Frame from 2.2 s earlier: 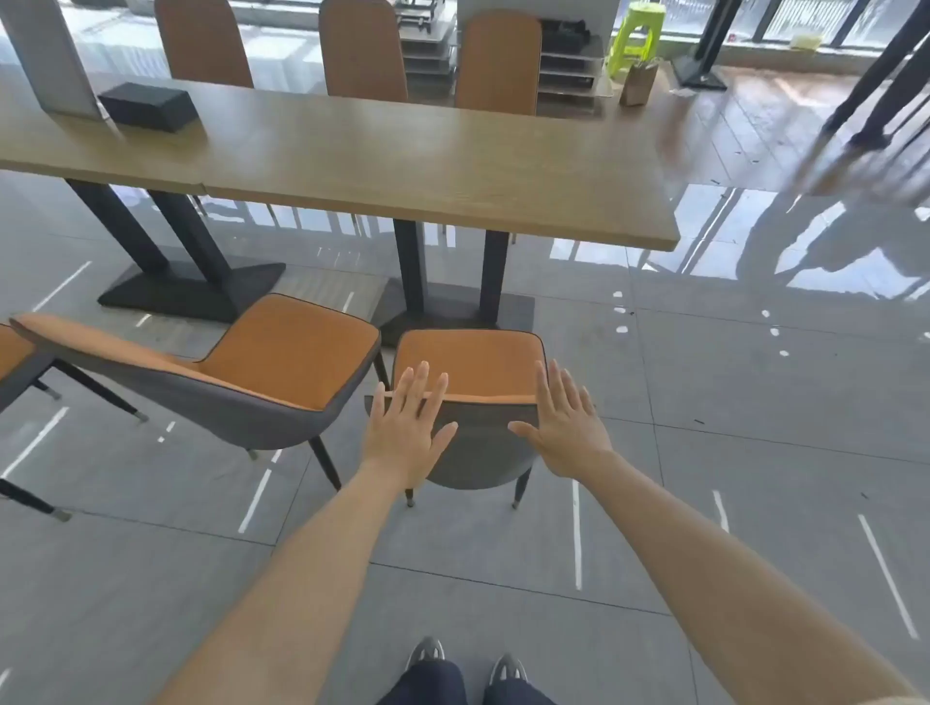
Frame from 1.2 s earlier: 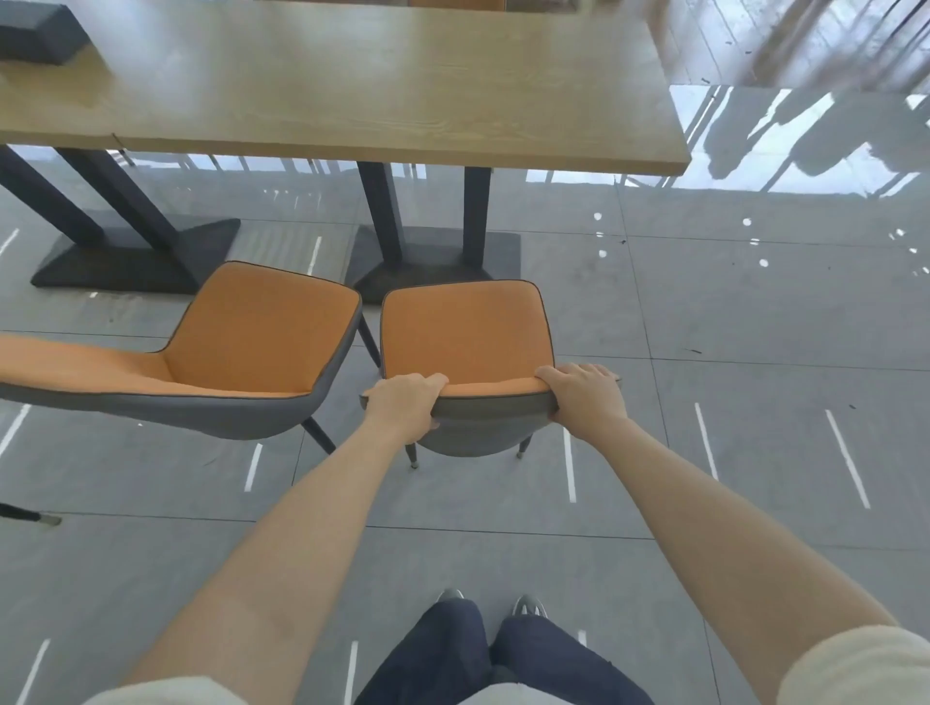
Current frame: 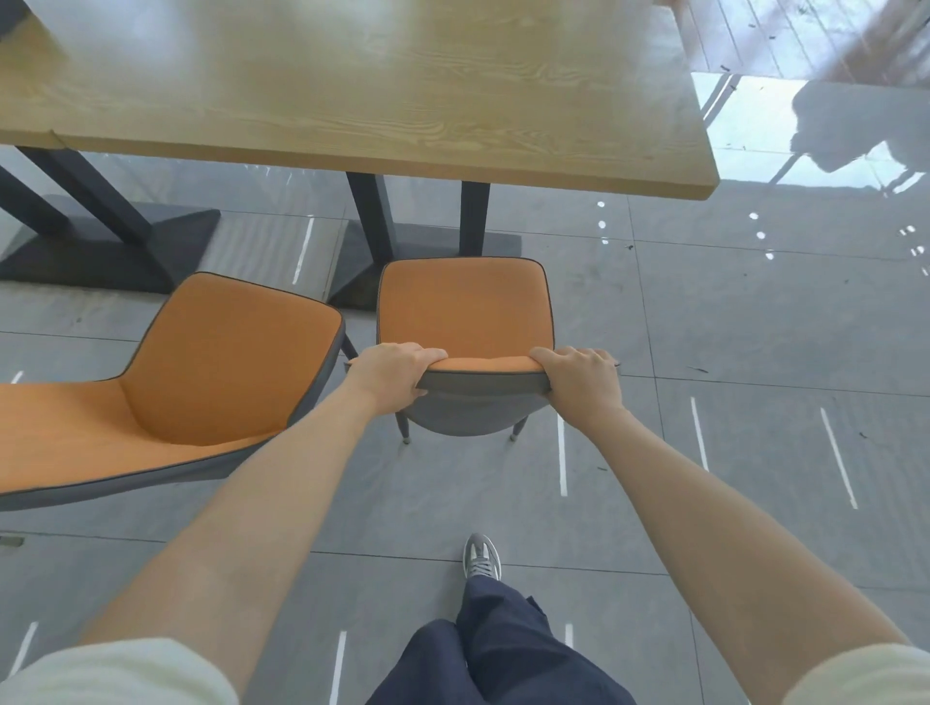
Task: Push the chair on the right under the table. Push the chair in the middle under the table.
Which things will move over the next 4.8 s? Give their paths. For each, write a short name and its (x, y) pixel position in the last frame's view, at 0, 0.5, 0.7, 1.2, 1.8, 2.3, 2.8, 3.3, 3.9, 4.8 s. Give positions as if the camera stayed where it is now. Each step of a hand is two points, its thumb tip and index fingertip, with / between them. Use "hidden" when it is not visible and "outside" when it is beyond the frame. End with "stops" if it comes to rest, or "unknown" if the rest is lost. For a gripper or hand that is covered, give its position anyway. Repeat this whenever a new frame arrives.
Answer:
orange and grey chair: (468, 349) (469, 330) (469, 322) (466, 315) (480, 328) stops
orange and grey chair: (189, 400) (189, 400) (189, 400) (189, 400) (189, 400) (189, 400) (189, 400) (180, 387) (195, 379) (249, 300)
left hand: (425, 382)/(446, 354) (422, 348)/(443, 325) (418, 335)/(438, 312) (408, 320)/(426, 300) (322, 305)/(314, 240) outside outside outside outside (72, 300)/(87, 280)
right hand: (552, 372)/(539, 357) (546, 344)/(533, 332) (541, 334)/(527, 322) (530, 323)/(516, 310) (452, 316)/(476, 260) (125, 360)/(172, 283) outside outside outside/(12, 442) (171, 300)/(175, 284)

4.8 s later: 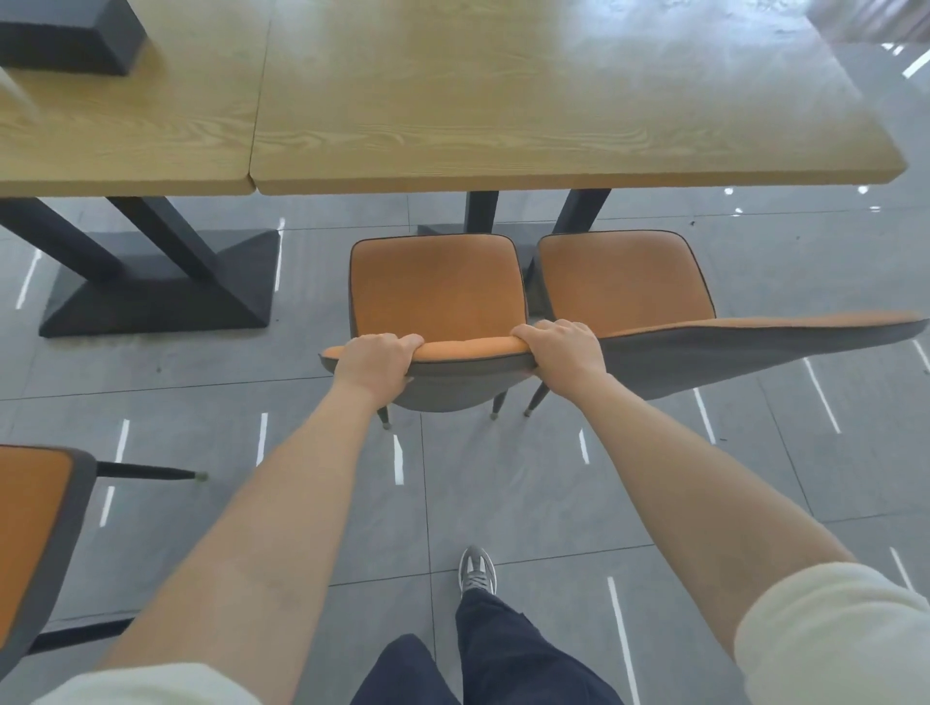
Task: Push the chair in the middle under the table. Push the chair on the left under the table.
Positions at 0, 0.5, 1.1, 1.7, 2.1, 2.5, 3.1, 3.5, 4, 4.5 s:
orange and grey chair: (32, 545) (32, 545) (32, 545) (32, 545) (32, 545) (32, 545) (29, 544) (46, 504) (67, 408) (79, 355)
left hand: (410, 368)/(412, 344) (415, 365)/(410, 301) (177, 402)/(148, 331) outside outside outside outside outside outside outside
right hand: (534, 356)/(517, 337) (543, 359)/(529, 294) (297, 381)/(328, 306) outside outside outside outside outside outside outside

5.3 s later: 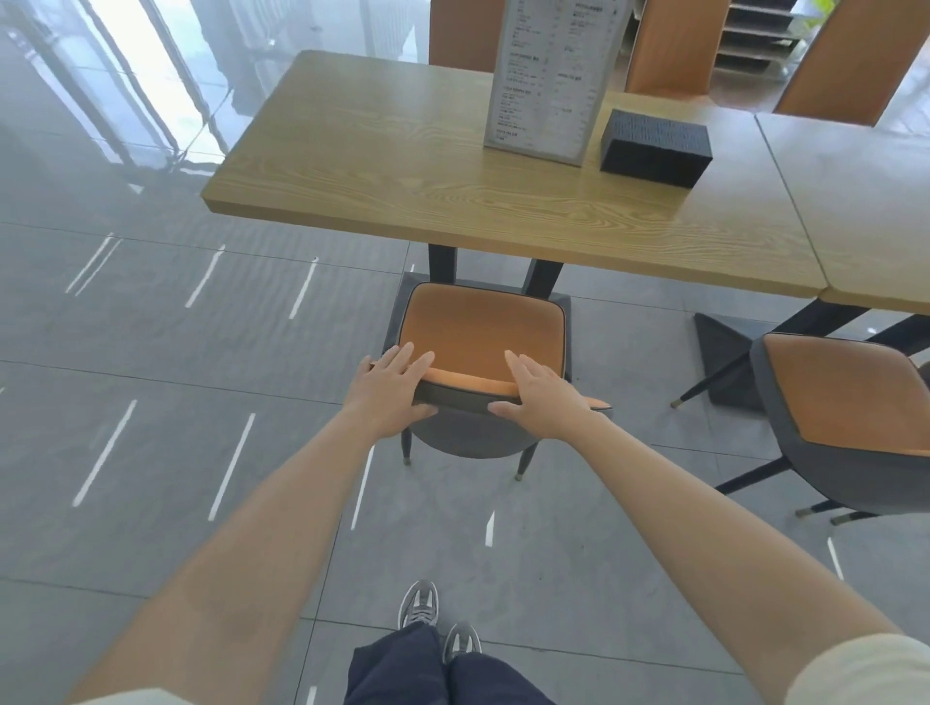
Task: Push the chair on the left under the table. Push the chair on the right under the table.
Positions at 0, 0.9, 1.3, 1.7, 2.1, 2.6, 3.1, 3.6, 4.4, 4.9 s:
orange and grey chair: (477, 372) (480, 43) stops
left hand: (435, 400)/(428, 348) (103, 315)/(84, 255) (28, 217)/(13, 163) (28, 85)/(17, 40) (70, 19)/outside outside outside outside outside outside
right hand: (486, 403)/(503, 349) (167, 311)/(195, 244) (75, 213)/(104, 155) (86, 93)/(111, 48) (108, 32)/outside outside outside outside outside outside

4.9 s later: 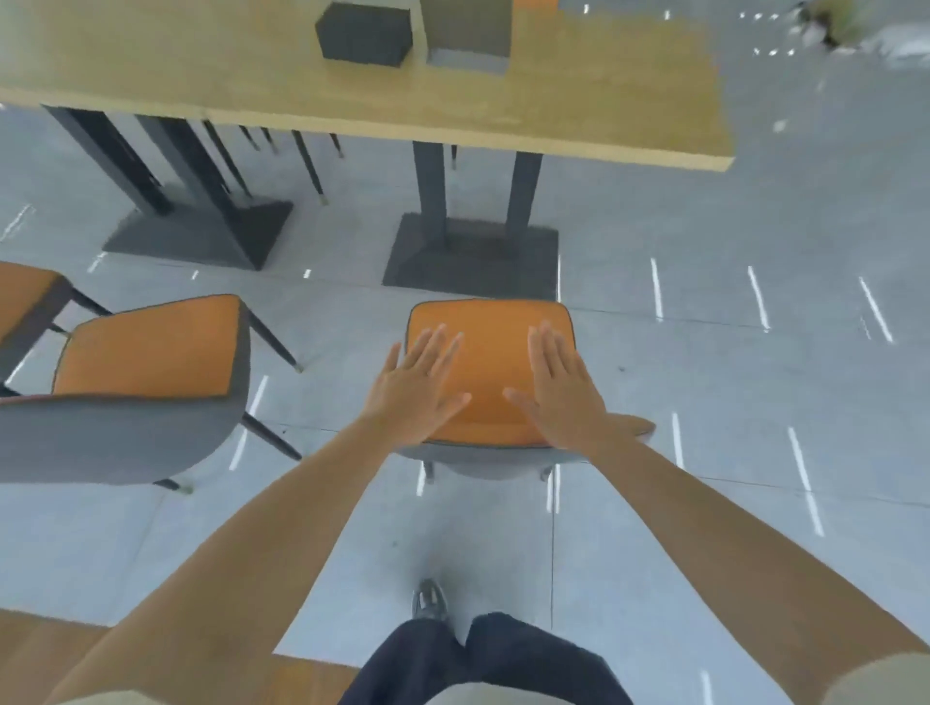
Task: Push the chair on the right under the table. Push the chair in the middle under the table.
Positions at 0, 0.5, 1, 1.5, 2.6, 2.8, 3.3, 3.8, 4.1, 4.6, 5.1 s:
orange and grey chair: (490, 400) (492, 396) (492, 373) (493, 326) (499, 281) (502, 278) (516, 275) stops
orange and grey chair: (131, 400) (131, 400) (131, 400) (131, 400) (131, 400) (131, 400) (131, 400) (131, 400) (131, 400) (88, 404) (93, 380)
left hand: (469, 387)/(459, 328) (470, 454)/(489, 403) (463, 401)/(485, 364) (452, 315)/(475, 286) (464, 240)/(480, 215) (466, 235)/(474, 200) (378, 240)/(378, 195) (150, 336)/(134, 279) outside outside outside
right hand: (506, 385)/(534, 326) (575, 455)/(562, 391) (577, 395)/(564, 374) (551, 322)/(544, 304) (553, 249)/(557, 230) (550, 245)/(563, 208) (449, 249)/(488, 208) (218, 337)/(271, 276) (30, 369)/(72, 300) outside outside

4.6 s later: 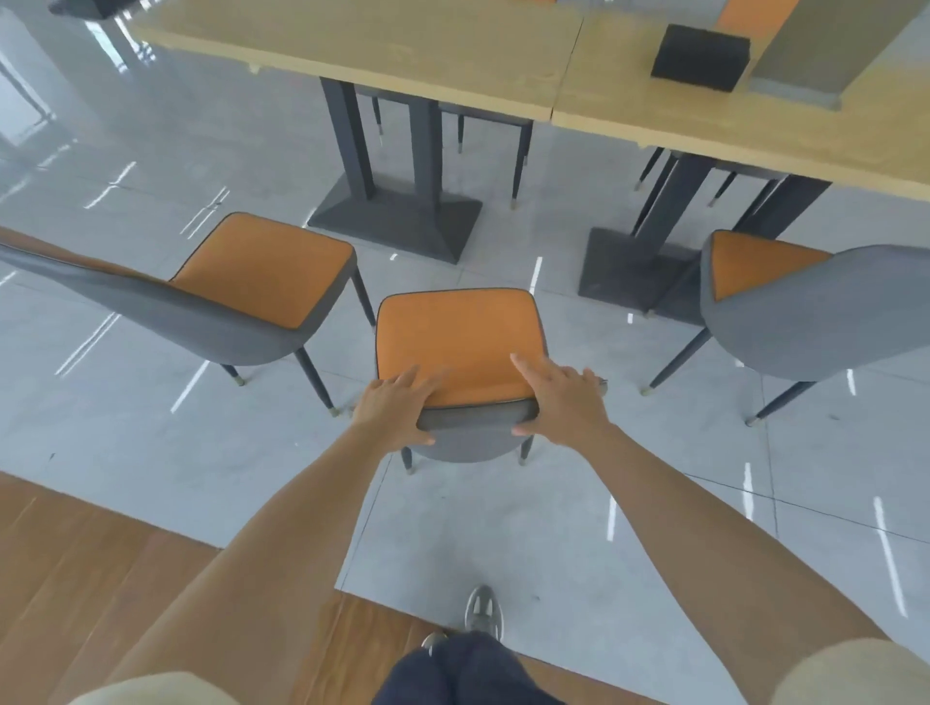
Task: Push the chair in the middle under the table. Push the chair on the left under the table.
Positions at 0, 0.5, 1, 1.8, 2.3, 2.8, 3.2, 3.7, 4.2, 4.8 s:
orange and grey chair: (465, 381) (463, 363) (461, 312) (459, 245) (461, 231) (454, 224) stops
left hand: (432, 435)/(443, 367) (412, 383)/(436, 345) (396, 279)/(420, 250) (383, 169)/(407, 153) (390, 161)/(414, 143) (383, 157)/(394, 132) (313, 132)/(322, 101) (140, 158)/(146, 121) outside/(33, 202) (19, 245)/(58, 228)
right hand: (511, 427)/(512, 353) (523, 379)/(508, 350) (491, 283)/(485, 263) (457, 184)/(457, 169) (463, 172)/(463, 152) (445, 170)/(460, 141) (354, 139)/(387, 105) (175, 167)/(214, 123) (7, 253)/(64, 206) (102, 272)/(100, 254)

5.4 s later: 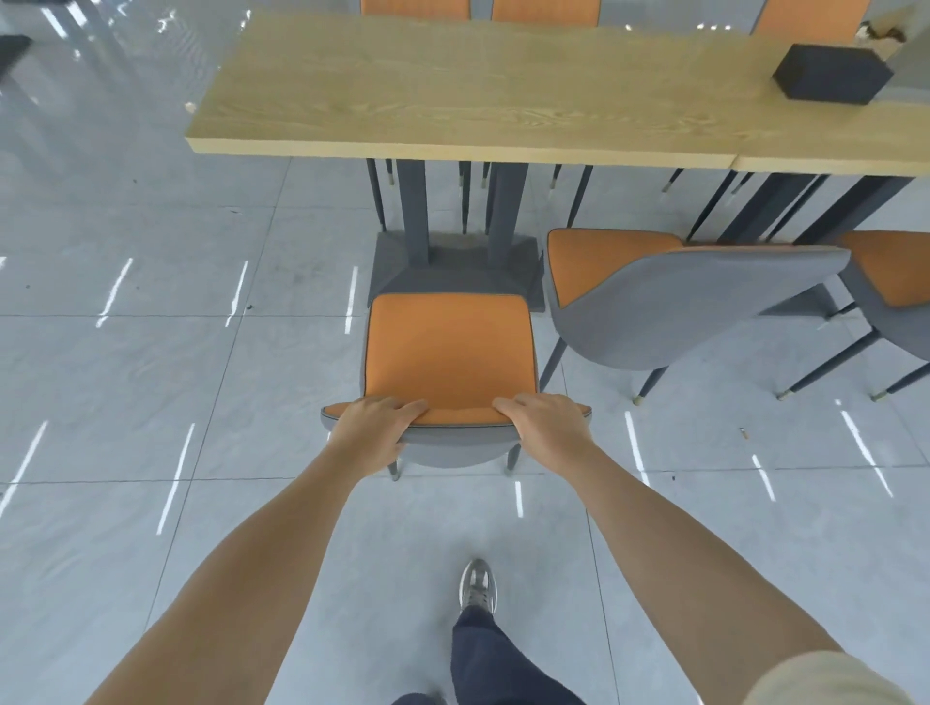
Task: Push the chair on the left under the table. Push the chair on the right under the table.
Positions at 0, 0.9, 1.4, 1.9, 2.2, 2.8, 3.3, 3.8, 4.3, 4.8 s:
orange and grey chair: (450, 390) (448, 308) (445, 289) (443, 288) (438, 281) (439, 274) (439, 272) (438, 261) stops
left hand: (401, 425)/(426, 390) (391, 310)/(412, 289) (401, 272)/(422, 251) (405, 279)/(424, 256) (388, 267)/(408, 248) (393, 260)/(410, 240) (398, 265)/(409, 247) (442, 242)/(446, 207) (561, 212)/(572, 204) (784, 256)/(792, 220)
right hand: (537, 419)/(500, 402) (523, 329)/(489, 307) (517, 276)/(486, 266) (521, 281)/(491, 270) (508, 293)/(477, 274) (504, 255)/(474, 246) (493, 268)/(481, 247) (488, 252)/(516, 222) (614, 259)/(676, 236) (824, 294)/(913, 279)

